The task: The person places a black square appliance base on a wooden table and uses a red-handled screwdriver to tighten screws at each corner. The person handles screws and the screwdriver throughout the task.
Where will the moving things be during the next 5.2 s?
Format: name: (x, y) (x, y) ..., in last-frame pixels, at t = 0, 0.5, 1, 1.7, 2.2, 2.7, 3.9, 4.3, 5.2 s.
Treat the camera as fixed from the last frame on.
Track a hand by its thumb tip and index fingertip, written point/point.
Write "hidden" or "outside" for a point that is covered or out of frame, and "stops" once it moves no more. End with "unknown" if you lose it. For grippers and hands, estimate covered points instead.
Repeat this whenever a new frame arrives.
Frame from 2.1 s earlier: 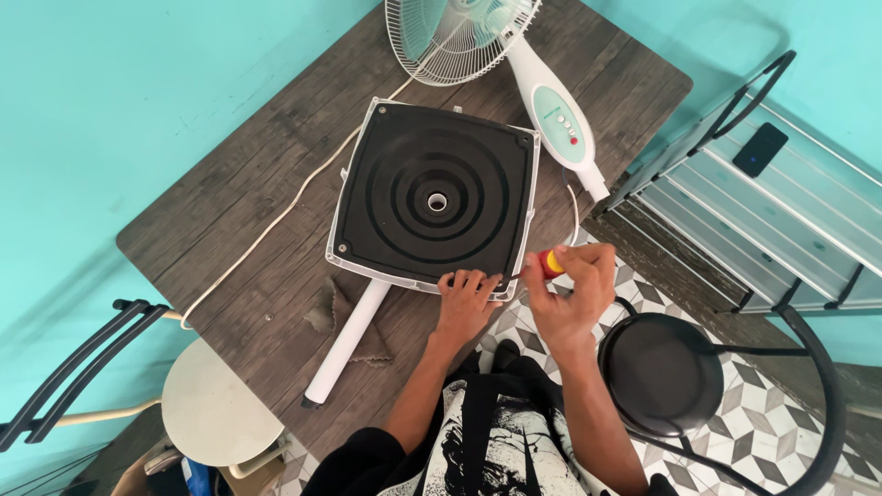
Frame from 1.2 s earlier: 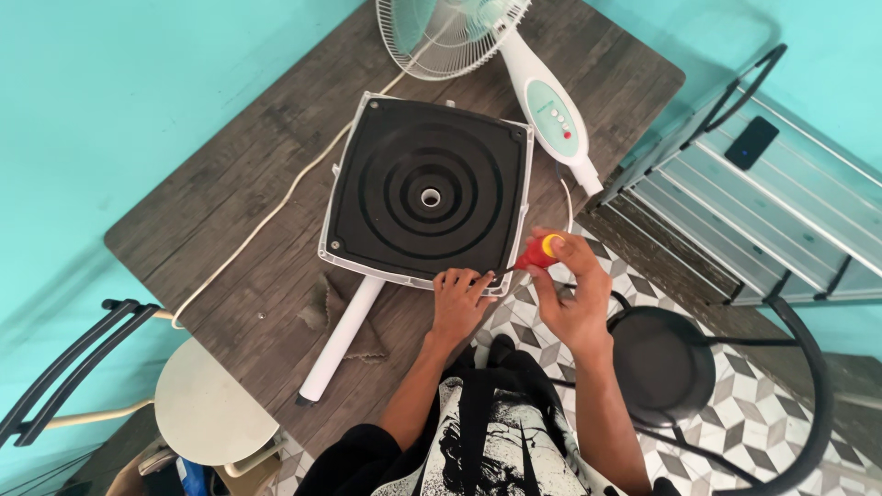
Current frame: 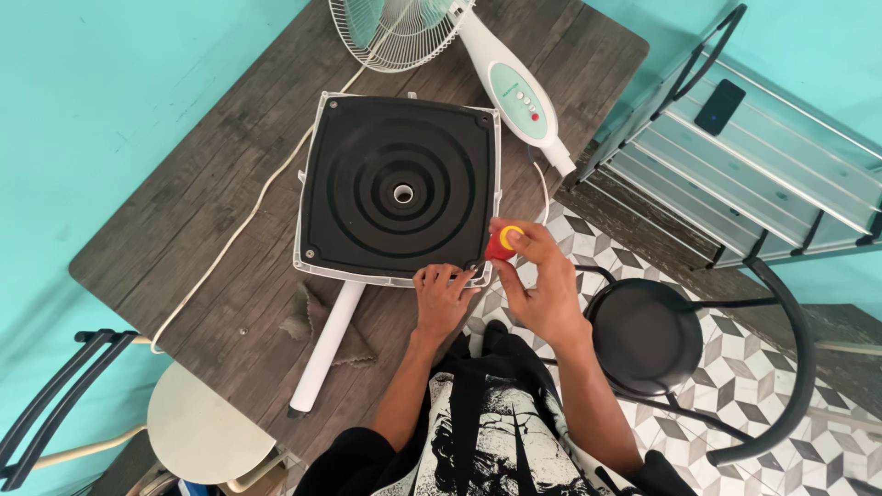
red-handled screwdriver: (499, 245) (505, 253) (512, 249) (482, 241) (370, 257) (376, 250) (670, 254) (676, 248) (652, 223)
small metal screw: (243, 331) (243, 331) (243, 331) (243, 331) (243, 331) hidden hidden hidden (530, 224)
left hand: (479, 288)/(472, 272) (478, 289)/(472, 273) (477, 291)/(470, 272) (458, 322)/(446, 295) (319, 318)/(310, 316) (261, 331)/(259, 327) (520, 229)/(520, 223) (521, 233)/(525, 229) (518, 236)/(525, 230)
right hand: (493, 260)/(512, 235) (497, 264)/(519, 237) (496, 255)/(534, 236) (498, 239)/(553, 224) (395, 242)/(443, 212) (401, 234)/(445, 202) (730, 245)/(733, 226) (738, 241)/(740, 220) (711, 227)/(712, 208)

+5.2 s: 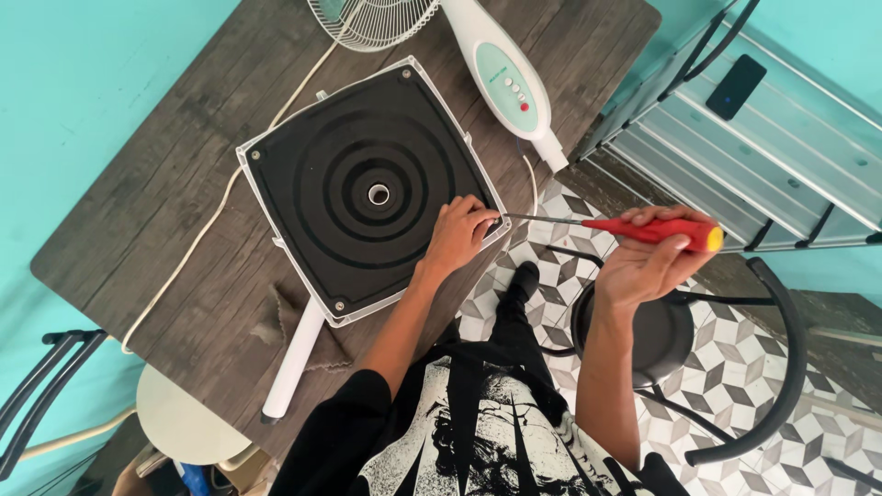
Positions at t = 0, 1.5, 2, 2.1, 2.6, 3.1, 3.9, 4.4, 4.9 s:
red-handled screwdriver: (627, 229) (602, 237) (585, 243) (581, 244) (547, 221) (572, 225) (581, 228) (570, 236) (569, 228)
right hand: (688, 239)/(693, 216) (658, 256)/(660, 224) (629, 267)/(625, 233) (626, 271)/(613, 236) (545, 224)/(582, 208) (590, 199)/(625, 208) (619, 205)/(646, 214) (583, 230)/(623, 221) (580, 217)/(600, 208)

